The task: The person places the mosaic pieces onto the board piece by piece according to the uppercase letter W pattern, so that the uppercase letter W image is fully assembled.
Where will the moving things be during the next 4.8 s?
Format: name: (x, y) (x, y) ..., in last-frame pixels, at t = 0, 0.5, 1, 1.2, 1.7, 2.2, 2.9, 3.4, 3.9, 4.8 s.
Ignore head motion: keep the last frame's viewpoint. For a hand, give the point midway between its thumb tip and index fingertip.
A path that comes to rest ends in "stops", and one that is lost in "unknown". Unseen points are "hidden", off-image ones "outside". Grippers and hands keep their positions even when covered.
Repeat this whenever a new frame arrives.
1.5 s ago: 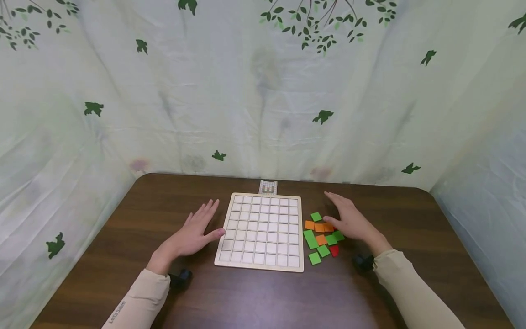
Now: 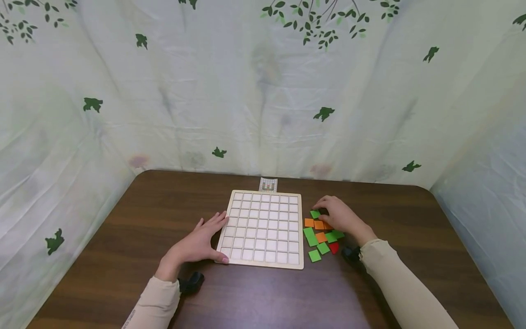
green square tile: (315, 214) (314, 212) (305, 211) (300, 211) (293, 212) (288, 214) (286, 215) stops
right hand: (308, 214) (306, 212) (297, 211) (292, 212) (285, 214) (280, 215) (277, 215) (276, 215) (276, 215) (296, 207)

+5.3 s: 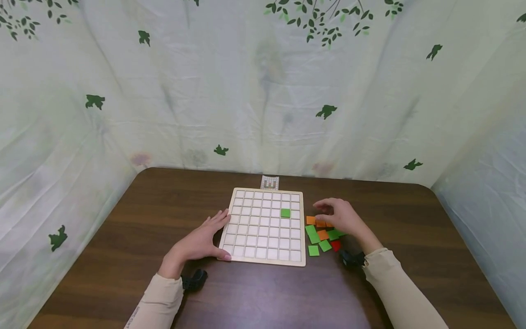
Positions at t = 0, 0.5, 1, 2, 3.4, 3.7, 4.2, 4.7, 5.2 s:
orange square tile: (311, 220) (311, 220) (310, 219) (309, 217) (298, 214) (292, 215) (288, 220) stops
right hand: (306, 212) (305, 216) (304, 218) (303, 217) (290, 215) (286, 217) (281, 220) stops

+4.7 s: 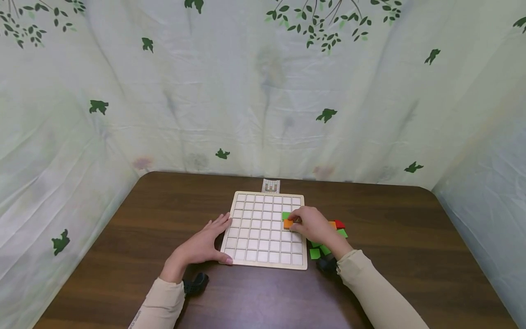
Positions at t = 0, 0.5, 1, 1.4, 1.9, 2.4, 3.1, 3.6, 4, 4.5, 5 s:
right hand: (281, 225) (280, 226) (278, 226) (279, 226) (291, 223) (305, 222) (304, 228) (303, 228) (303, 229) (303, 227) (301, 225)

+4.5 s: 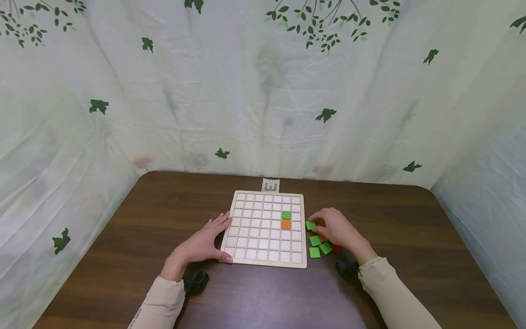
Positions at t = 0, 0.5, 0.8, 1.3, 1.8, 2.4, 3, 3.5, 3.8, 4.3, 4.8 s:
green square tile: (311, 225) (309, 223) (306, 224) (297, 226) (292, 231) (288, 234) stops
right hand: (302, 226) (301, 224) (297, 224) (289, 228) (282, 232) (279, 234) (277, 236) (279, 235) (286, 230) (300, 226) (318, 222)

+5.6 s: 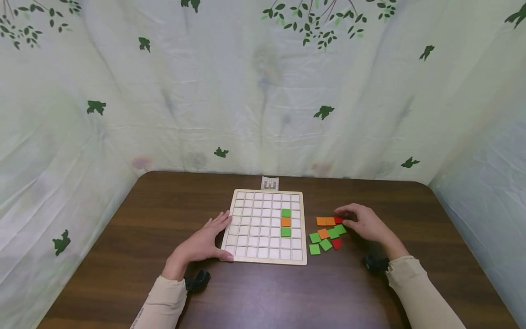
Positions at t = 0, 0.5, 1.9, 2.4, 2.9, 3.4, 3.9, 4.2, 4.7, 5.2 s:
red quarter-circle tile: (339, 220) (338, 220) (342, 216) (334, 219) (320, 224) (308, 231) (298, 237) (294, 240) (288, 241) (286, 241)
right hand: (332, 217) (332, 217) (332, 218) (323, 220) (310, 228) (297, 235) (288, 242) (283, 243) (278, 244) (277, 243)

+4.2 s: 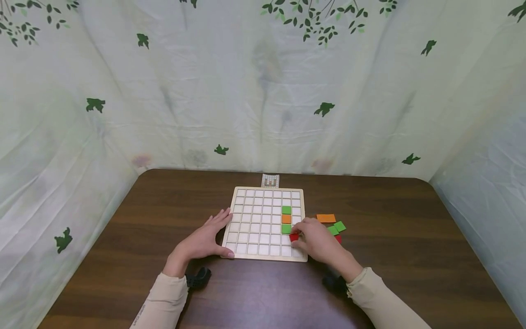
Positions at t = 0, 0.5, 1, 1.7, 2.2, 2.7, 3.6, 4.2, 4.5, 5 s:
right hand: (283, 241) (278, 241) (278, 240) (279, 237) (296, 229) (312, 226) (328, 222) (332, 225) stops

